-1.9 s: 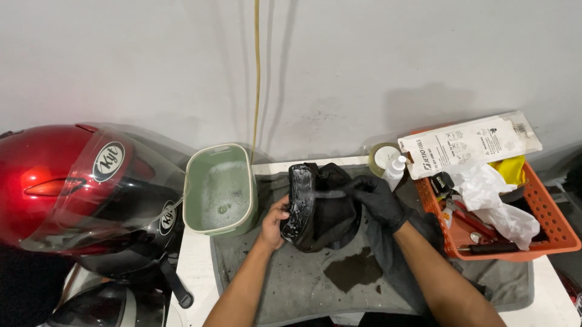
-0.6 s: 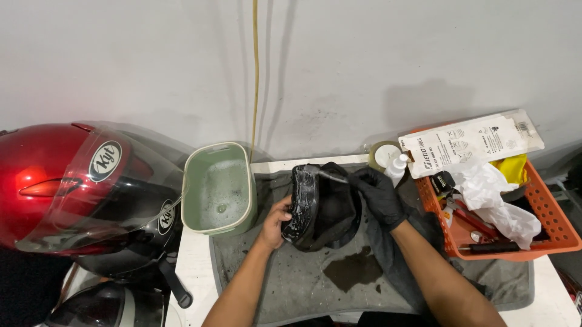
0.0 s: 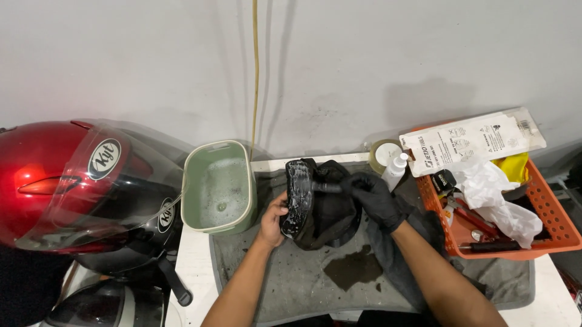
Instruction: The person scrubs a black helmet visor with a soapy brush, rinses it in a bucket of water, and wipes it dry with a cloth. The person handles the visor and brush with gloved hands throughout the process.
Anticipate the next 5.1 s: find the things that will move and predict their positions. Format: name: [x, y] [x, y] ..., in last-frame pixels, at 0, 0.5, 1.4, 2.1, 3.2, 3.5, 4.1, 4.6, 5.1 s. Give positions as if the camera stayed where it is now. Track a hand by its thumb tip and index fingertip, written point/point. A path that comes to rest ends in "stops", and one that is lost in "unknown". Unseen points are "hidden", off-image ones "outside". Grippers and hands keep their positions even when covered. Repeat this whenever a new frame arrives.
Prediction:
clear toothbrush: [326, 188] [317, 198] [281, 188] [214, 204] [305, 199] [311, 213] [315, 195] [309, 211] [313, 212]
left hand: [285, 211]/[300, 185] [281, 204]/[289, 181] [285, 200]/[294, 187] [290, 199]/[300, 196] [277, 203]/[283, 183] [274, 202]/[279, 181] [274, 203]/[277, 179] [278, 204]/[277, 178] [281, 206]/[280, 179]
right hand: [347, 183]/[343, 179] [340, 190]/[338, 186] [298, 187]/[296, 178] [215, 195]/[225, 195] [330, 197]/[323, 182] [333, 220]/[334, 207] [341, 202]/[341, 187] [326, 215]/[329, 205] [335, 212]/[334, 209]

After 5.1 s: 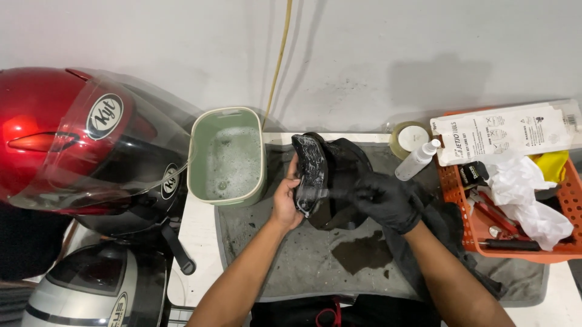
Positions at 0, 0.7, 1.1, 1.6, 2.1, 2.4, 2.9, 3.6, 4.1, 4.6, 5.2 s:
black padded helmet liner: [331, 181] [326, 181] [328, 181] [330, 179] [331, 178] [330, 180] [330, 183] [333, 187] [334, 189] [334, 184] [337, 192]
clear toothbrush: [331, 193] [328, 194] [330, 184] [332, 183] [332, 177] [332, 177] [331, 170] [331, 183] [335, 168] [333, 178] [331, 171]
left hand: [296, 184]/[297, 155] [285, 178]/[290, 152] [289, 180]/[295, 152] [293, 176]/[299, 150] [294, 172]/[301, 152] [295, 167]/[300, 153] [287, 163]/[302, 155] [289, 165]/[306, 158] [288, 167]/[306, 160] [311, 169]/[300, 156] [296, 171]/[318, 168]
right hand: [354, 196]/[355, 193] [349, 192]/[350, 182] [352, 189]/[354, 177] [356, 187]/[359, 173] [344, 178]/[349, 170] [350, 179]/[353, 169] [348, 174]/[351, 164] [347, 182]/[348, 178] [352, 174]/[355, 164] [342, 181]/[348, 174] [348, 171]/[349, 168]

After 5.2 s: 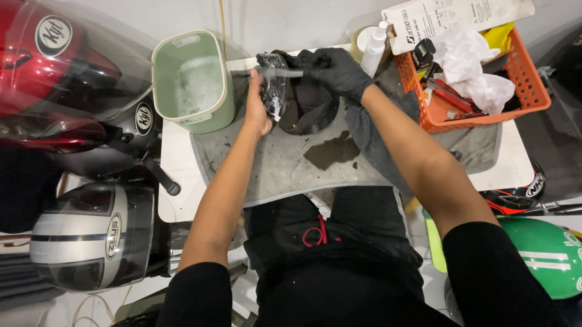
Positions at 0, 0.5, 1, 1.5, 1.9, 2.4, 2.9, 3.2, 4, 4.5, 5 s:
clear toothbrush: [289, 74] [292, 80] [299, 86] [302, 87] [299, 88] [296, 91] [295, 99] [293, 93] [300, 97] [304, 73] [301, 82]
left hand: [253, 72]/[277, 74] [265, 72]/[274, 72] [269, 79]/[264, 75] [268, 74]/[264, 71] [268, 75]/[265, 70] [240, 67]/[266, 59] [249, 70]/[267, 62] [255, 73]/[270, 66] [261, 78]/[267, 68] [258, 81]/[266, 66] [258, 84]/[266, 69]
right hand: [304, 69]/[306, 69] [302, 78]/[304, 77] [313, 72]/[316, 51] [264, 231]/[267, 232] [303, 87]/[313, 52] [312, 91]/[310, 79] [306, 96]/[310, 88] [308, 93]/[310, 80] [319, 95]/[319, 84] [320, 73]/[321, 64] [320, 81]/[318, 73]

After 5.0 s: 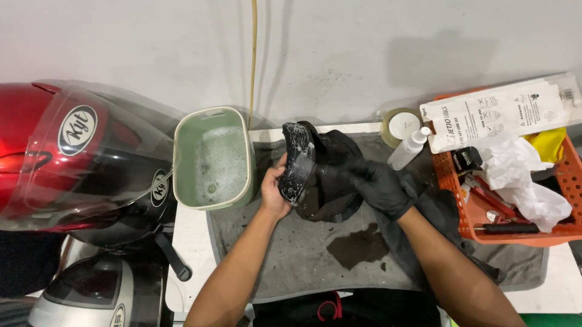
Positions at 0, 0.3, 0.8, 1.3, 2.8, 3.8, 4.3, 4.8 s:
clear toothbrush: [327, 170] [320, 185] [333, 164] [334, 176] [323, 198] [323, 196] [342, 159] [331, 186]
left hand: [282, 169]/[291, 151] [285, 172]/[292, 150] [301, 186]/[298, 152] [310, 188]/[297, 148] [298, 174]/[286, 143] [284, 170]/[283, 141] [308, 192]/[274, 139] [285, 177]/[262, 140]
right hand: [348, 173]/[346, 162] [342, 182]/[338, 174] [356, 164]/[352, 156] [357, 175]/[355, 164] [344, 206]/[345, 183] [351, 191]/[347, 174] [356, 167]/[359, 165] [350, 183]/[346, 189]

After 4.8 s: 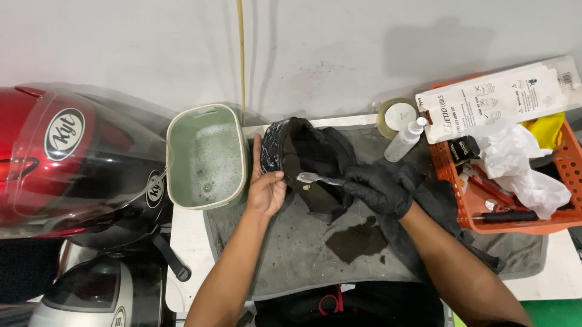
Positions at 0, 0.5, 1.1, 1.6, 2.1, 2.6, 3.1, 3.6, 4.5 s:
black padded helmet liner: [308, 168] [312, 167] [318, 167] [320, 169] [321, 168] [322, 168] [320, 166] [318, 169] [315, 170]
clear toothbrush: [327, 180] [344, 163] [320, 158] [325, 167] [323, 187] [325, 152] [319, 178] [351, 119] [373, 170]
left hand: [281, 172]/[256, 136] [287, 178]/[263, 136] [283, 178]/[279, 139] [285, 178]/[282, 142] [283, 175]/[288, 149] [283, 175]/[292, 153] [284, 182]/[291, 153] [278, 169]/[288, 151] [275, 173]/[286, 167]
right hand: [346, 176]/[343, 182] [344, 174]/[345, 166] [350, 161]/[343, 150] [358, 164]/[352, 157] [348, 175]/[342, 164] [345, 164]/[347, 150] [343, 177]/[345, 164] [370, 145]/[363, 135] [399, 243]/[410, 234]

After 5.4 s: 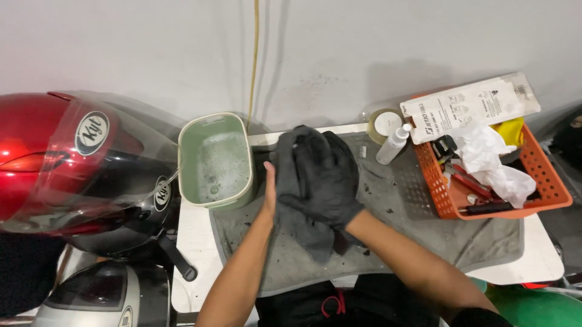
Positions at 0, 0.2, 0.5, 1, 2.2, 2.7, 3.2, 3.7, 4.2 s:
black padded helmet liner: [329, 168] [324, 162] [318, 163] [317, 163] [323, 165] [317, 151] [331, 153] [314, 153] [310, 169]
dark grey cloth: [305, 200] [302, 198] [307, 212] [302, 203] [313, 185] [325, 180] [318, 177] [318, 191] [380, 205]
left hand: [272, 154]/[310, 150] [256, 160]/[283, 151] [253, 162]/[292, 146] [249, 169]/[289, 154] [316, 196]/[316, 170] [310, 191]/[310, 162] [309, 196]/[315, 186] [263, 159]/[291, 146] [254, 169]/[287, 144]
right hand: [277, 202]/[293, 144] [278, 197]/[295, 172] [292, 231]/[302, 220] [303, 221]/[298, 209] [293, 172]/[297, 140] [330, 176]/[332, 173] [310, 201]/[311, 181] [300, 227]/[293, 209] [369, 220]/[379, 200]

